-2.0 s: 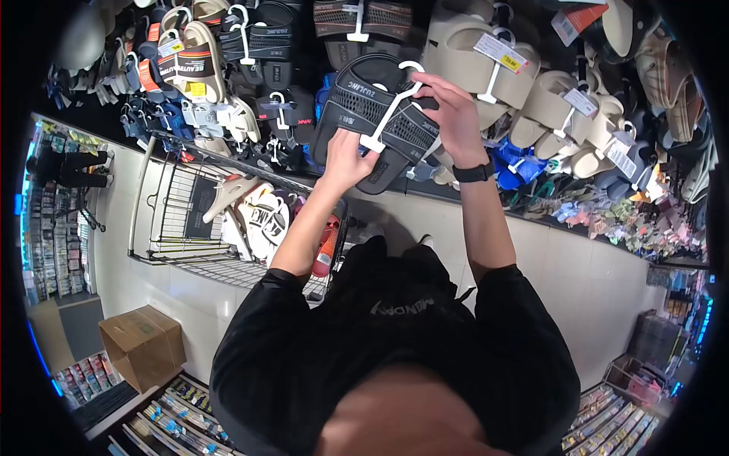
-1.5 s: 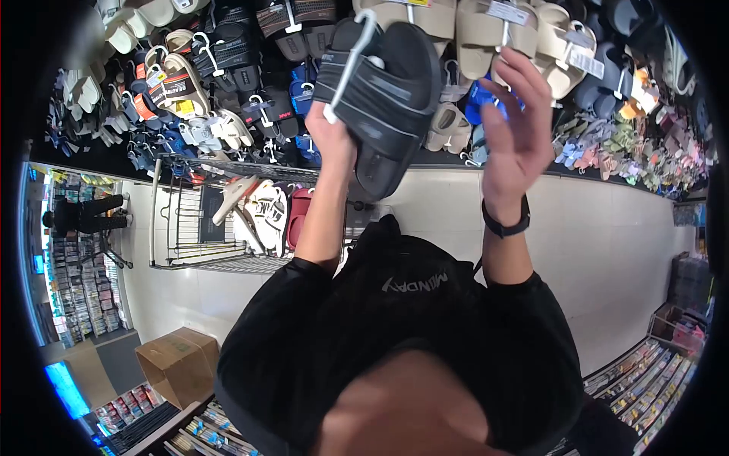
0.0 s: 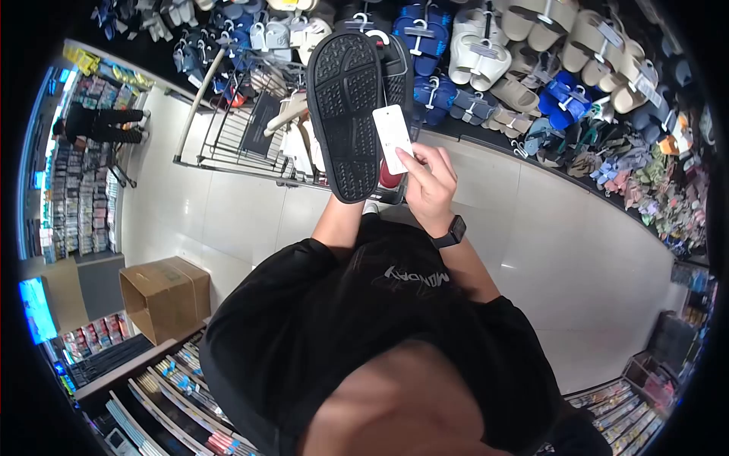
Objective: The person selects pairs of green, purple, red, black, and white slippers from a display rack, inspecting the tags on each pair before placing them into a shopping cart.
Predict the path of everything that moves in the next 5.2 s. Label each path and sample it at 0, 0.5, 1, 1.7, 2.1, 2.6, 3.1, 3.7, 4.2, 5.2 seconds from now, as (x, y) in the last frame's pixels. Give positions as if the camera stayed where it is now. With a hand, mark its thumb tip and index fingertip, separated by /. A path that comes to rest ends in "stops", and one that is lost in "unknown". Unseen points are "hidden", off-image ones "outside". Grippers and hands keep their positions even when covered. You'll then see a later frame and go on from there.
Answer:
pair of black slippers: (359, 112) (296, 125) (332, 135) (490, 219) stops
wire shopping cart: (290, 128) (310, 129) (316, 132) (314, 131) (318, 130) (341, 141) (361, 165) (400, 190) (423, 195) (463, 214)
left hand: (382, 121)/(382, 119) (294, 122)/(292, 125) (332, 147)/(321, 144) (277, 163)/(272, 163) (270, 160)/(267, 167) (301, 185)/(293, 188) (356, 221)/(348, 223) (412, 247)/(402, 248) (440, 251)/(428, 252) (493, 274)/(483, 274)
right hand: (414, 165)/(402, 148) (383, 205)/(386, 193) (392, 207)/(390, 194) (394, 195)/(405, 181) (406, 189)/(412, 184) (441, 204)/(451, 189) (477, 220)/(483, 219) (518, 234)/(518, 237) (530, 246)/(530, 250) (562, 268)/(560, 271)

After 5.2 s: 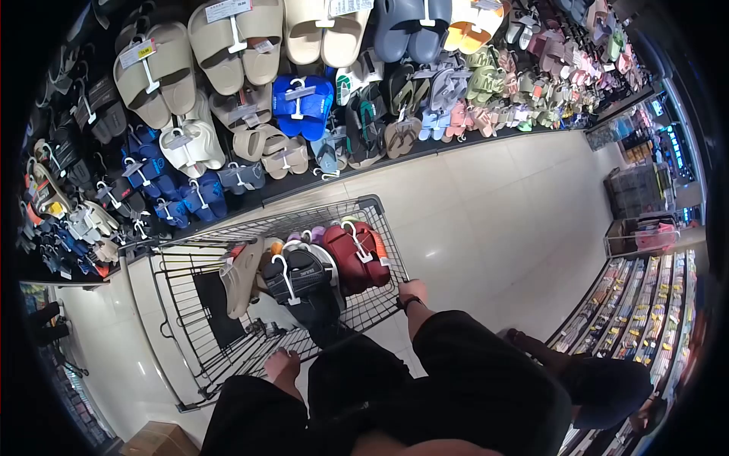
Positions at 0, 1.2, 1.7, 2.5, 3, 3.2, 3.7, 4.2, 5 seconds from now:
wire shopping cart: (273, 296) (317, 280) (328, 272) (346, 266) (371, 258) (381, 253) (427, 224) (448, 208) (492, 188)
left hand: (293, 353)/(285, 357) (340, 345)/(332, 350) (360, 337)/(351, 342) (374, 331)/(364, 336) (400, 326)/(388, 330) (407, 321)/(397, 326) (456, 286)/(444, 294) (472, 268)/(458, 275) (367, 258)/(363, 269)
right hand: (404, 285)/(408, 288) (443, 271)/(445, 272) (457, 263)/(458, 264) (476, 266)/(478, 268) (495, 261)/(497, 263) (500, 259)/(501, 261) (527, 235)/(527, 238) (536, 228)/(535, 230) (553, 209)/(552, 213)

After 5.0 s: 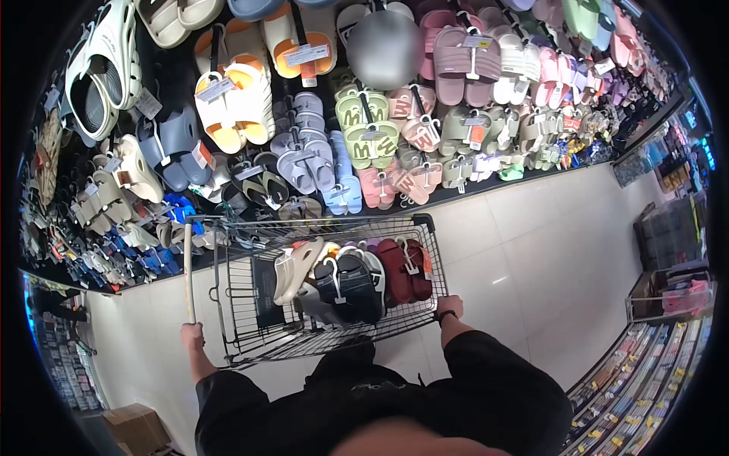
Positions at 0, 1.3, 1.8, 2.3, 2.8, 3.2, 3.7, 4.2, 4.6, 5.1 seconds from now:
wire shopping cart: (321, 285) (397, 266) (429, 267) (440, 258) (437, 244) (427, 245) (447, 233) (443, 230) (446, 224) (431, 234)
left hand: (196, 326)/(197, 331) (268, 308)/(265, 315) (303, 312)/(298, 319) (325, 308)/(319, 316) (319, 298)/(314, 305) (319, 299)/(314, 308) (471, 240)/(457, 236) (529, 220)/(515, 225) (531, 212)/(525, 223) (516, 221)/(513, 231)
right hand: (444, 300)/(446, 304) (508, 285)/(510, 291) (529, 280)/(530, 284) (538, 262)/(539, 265) (530, 242)/(529, 246) (522, 248)/(521, 251) (534, 238)/(529, 243) (579, 213)/(576, 217) (559, 232)/(558, 235) (565, 100)/(563, 99)

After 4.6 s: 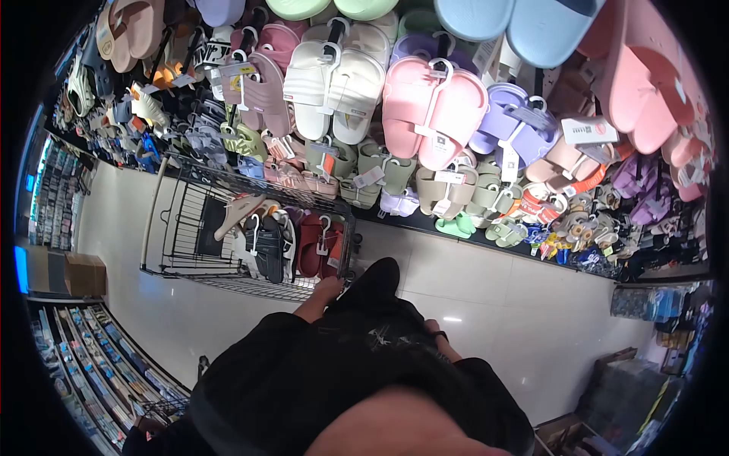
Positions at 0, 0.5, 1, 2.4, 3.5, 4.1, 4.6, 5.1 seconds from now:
pair of pink slippers: (433, 111) (433, 111) (444, 128) (422, 107) (406, 196) (314, 221) (247, 230) (262, 228)
left hand: (343, 280)/(335, 286) (338, 277)/(333, 284) (340, 269)/(335, 272) (436, 149)/(434, 131) (402, 201)/(412, 187) (310, 248)/(308, 229) (246, 249)/(247, 243) (276, 249)/(281, 242)
right hand: (419, 324)/(421, 326) (460, 166)/(457, 164) (452, 92)/(456, 80) (458, 67)/(461, 63) (459, 216)/(457, 196) (339, 278)/(339, 264) (243, 293)/(235, 286) (279, 262)/(277, 238)

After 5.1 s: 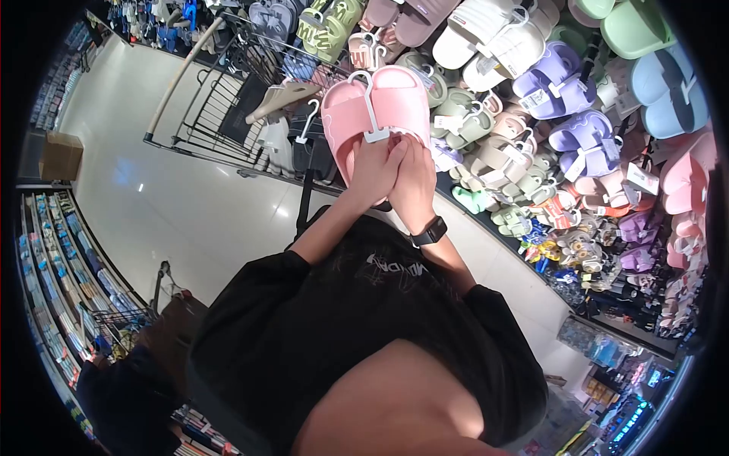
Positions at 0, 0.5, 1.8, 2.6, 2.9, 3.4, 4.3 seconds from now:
pair of pink slippers: (376, 120) (366, 127) (330, 130) (332, 124) (318, 114) (372, 159) (346, 145)
left hand: (404, 148)/(400, 143) (396, 151)/(395, 136) (355, 129)/(355, 137) (328, 122)/(339, 133) (326, 118)/(331, 129) (362, 203)/(361, 200) (292, 171)/(285, 170)
right hand: (395, 163)/(406, 137) (391, 160)/(403, 139) (380, 172)/(379, 167) (353, 175)/(354, 167) (405, 201)/(402, 197) (408, 196)/(407, 193) (357, 210)/(369, 202)

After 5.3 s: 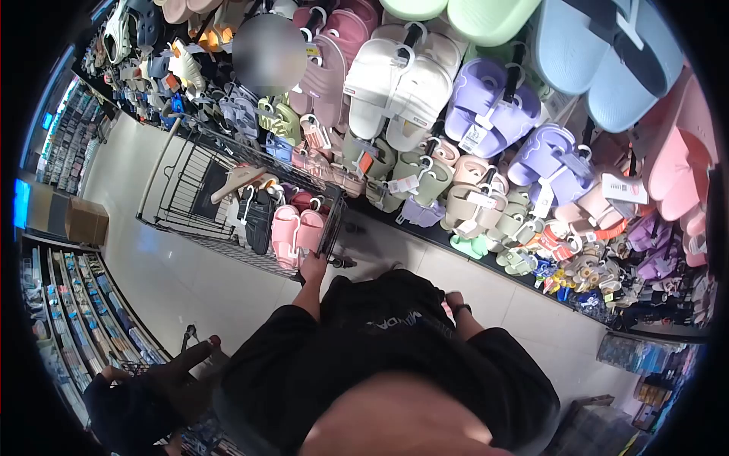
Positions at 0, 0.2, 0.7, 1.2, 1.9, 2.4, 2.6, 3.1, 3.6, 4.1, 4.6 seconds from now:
wire shopping cart: (245, 203) (239, 195) (226, 187) (209, 175) (198, 159) (196, 161) (196, 161) (197, 168) stops
left hand: (323, 256)/(314, 254) (321, 250)/(316, 254) (311, 249)/(306, 252) (280, 234)/(275, 237) (250, 200)/(247, 204) (248, 195)/(245, 199) (249, 196)/(245, 199) (314, 177)/(309, 162) (377, 142)/(381, 112) (383, 141)/(390, 118) (393, 123)/(394, 108)
right hand: (443, 296)/(442, 300) (452, 311)/(452, 312) (437, 272)/(437, 275) (393, 243)/(395, 244) (409, 303)/(412, 306) (393, 256)/(394, 258) (394, 263)/(396, 264) (377, 162)/(378, 160) (365, 110)/(368, 98) (390, 87)/(395, 69) (401, 61)/(414, 51)

